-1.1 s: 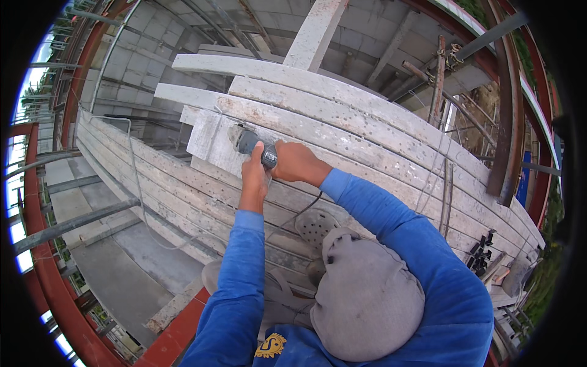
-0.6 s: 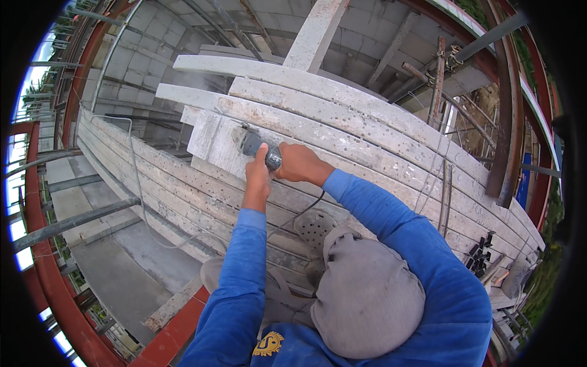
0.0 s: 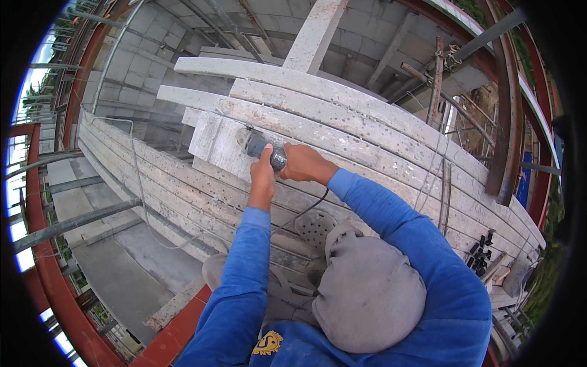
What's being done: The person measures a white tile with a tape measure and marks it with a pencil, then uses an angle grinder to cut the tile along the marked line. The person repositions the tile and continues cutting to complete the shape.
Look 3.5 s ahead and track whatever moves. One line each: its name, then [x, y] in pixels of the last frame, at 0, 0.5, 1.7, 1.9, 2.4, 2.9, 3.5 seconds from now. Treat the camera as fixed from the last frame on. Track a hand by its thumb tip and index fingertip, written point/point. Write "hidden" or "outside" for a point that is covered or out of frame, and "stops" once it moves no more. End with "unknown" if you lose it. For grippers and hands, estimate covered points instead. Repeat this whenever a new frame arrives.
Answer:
dark grey corded angle grinder: [263, 150] [269, 151] [278, 156] [280, 157] [284, 158] [271, 152] [279, 157]
left hand: [269, 146]/[275, 150] [274, 148]/[279, 152] [285, 153]/[289, 158] [287, 154]/[291, 160] [292, 156]/[295, 161] [278, 149]/[283, 154] [282, 155]/[285, 157]
right hand: [284, 175]/[291, 157] [289, 178]/[295, 160] [300, 182]/[306, 164] [303, 183]/[309, 165] [306, 186]/[312, 167] [293, 179]/[300, 162] [297, 186]/[305, 167]

